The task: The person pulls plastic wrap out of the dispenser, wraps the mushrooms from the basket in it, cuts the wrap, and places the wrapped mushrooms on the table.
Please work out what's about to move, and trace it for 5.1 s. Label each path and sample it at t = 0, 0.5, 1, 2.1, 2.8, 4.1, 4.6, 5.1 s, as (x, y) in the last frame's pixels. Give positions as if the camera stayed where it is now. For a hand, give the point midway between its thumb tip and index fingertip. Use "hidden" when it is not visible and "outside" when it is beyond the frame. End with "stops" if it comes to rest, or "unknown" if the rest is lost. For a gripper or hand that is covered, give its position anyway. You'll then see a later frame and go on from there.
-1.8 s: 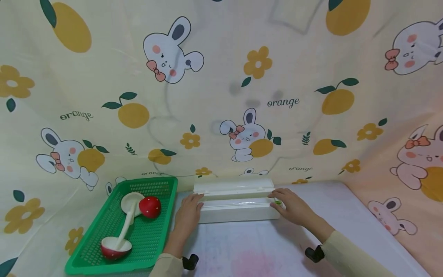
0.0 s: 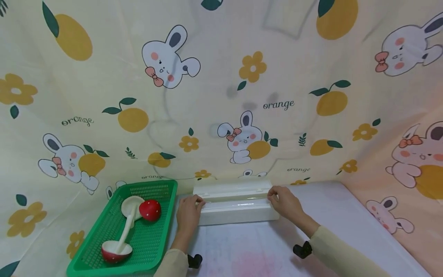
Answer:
clear plastic wrap sheet: (237, 202) (236, 200) (235, 198) (235, 192) (234, 188) (234, 180) (234, 177) (235, 175)
left hand: (208, 202) (206, 201) (205, 198) (204, 186) (203, 179) (201, 164) (200, 157) (198, 152)
right hand: (272, 198) (271, 194) (273, 191) (273, 180) (273, 172) (275, 155) (277, 149) (277, 142)

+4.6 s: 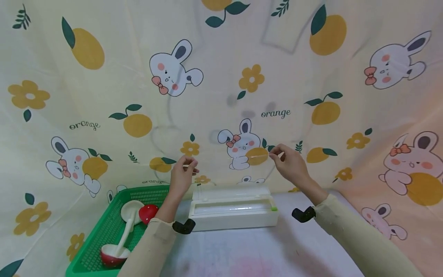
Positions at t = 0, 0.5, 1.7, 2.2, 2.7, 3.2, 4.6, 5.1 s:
clear plastic wrap sheet: (233, 181) (234, 179) (234, 179) (236, 189) (236, 207) (235, 225) hidden hidden
left hand: (200, 162) (199, 156) (196, 158) (193, 177) (193, 205) (191, 225) unknown
right hand: (274, 155) (275, 148) (280, 150) (287, 171) (290, 206) (285, 251) unknown

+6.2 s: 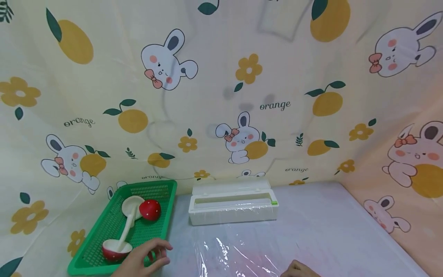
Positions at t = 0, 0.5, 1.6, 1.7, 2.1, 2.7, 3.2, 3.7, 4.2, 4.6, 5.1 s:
red toy mushroom with long white stem: (120, 243) (120, 243) (120, 244) (120, 244) (121, 245) (123, 243) (132, 226) (152, 221) (185, 232) (204, 237) (224, 239)
left hand: (176, 252) (143, 238) (126, 246) (126, 246) (129, 247) (129, 243) (136, 227) (156, 222) (190, 231) (209, 237) (227, 238)

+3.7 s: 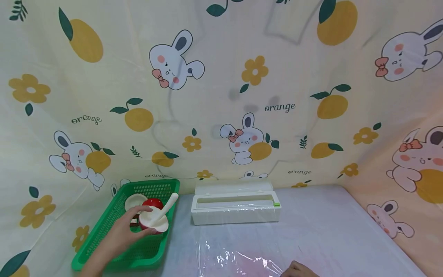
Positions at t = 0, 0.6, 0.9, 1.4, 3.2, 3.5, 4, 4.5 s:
red toy mushroom with long white stem: (155, 219) (188, 231) (207, 236) (227, 238) (239, 241) stops
left hand: (159, 220) (193, 230) (212, 236) (229, 238) (213, 271) unknown

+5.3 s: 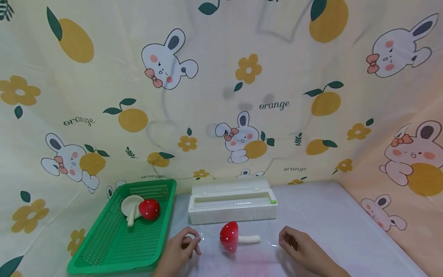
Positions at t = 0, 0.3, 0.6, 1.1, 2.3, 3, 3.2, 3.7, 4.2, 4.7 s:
red toy mushroom with long white stem: (235, 238) (235, 238) (235, 238) (235, 238) (236, 233) (236, 227) (236, 226) (232, 220) (233, 214) (229, 209)
clear plastic wrap sheet: (239, 241) (240, 237) (239, 235) (239, 235) (239, 231) (239, 225) (240, 223) (239, 217) (240, 212) (237, 207)
left hand: (205, 238) (208, 229) (212, 223) (223, 224) (235, 233) (236, 222) (235, 219) (229, 212) (231, 212) (226, 211)
right hand: (283, 243) (279, 234) (275, 229) (264, 227) (254, 240) (257, 233) (255, 236) (255, 224) (258, 220) (254, 211)

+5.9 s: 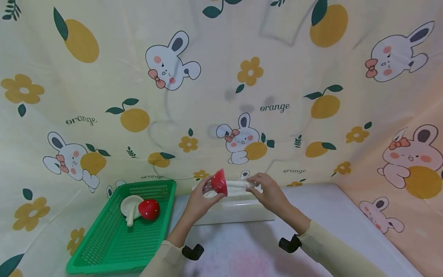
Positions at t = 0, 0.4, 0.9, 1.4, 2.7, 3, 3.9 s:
red toy mushroom with long white stem: (226, 184) (226, 178) (228, 170) (227, 166) (229, 198) (229, 214) (227, 229)
clear plastic wrap sheet: (235, 188) (235, 183) (236, 177) (236, 173) (238, 199) (238, 212) (236, 225)
left hand: (222, 185) (223, 179) (223, 173) (223, 168) (226, 201) (227, 215) (226, 228)
right hand: (250, 186) (250, 180) (251, 173) (252, 168) (259, 201) (260, 218) (254, 233)

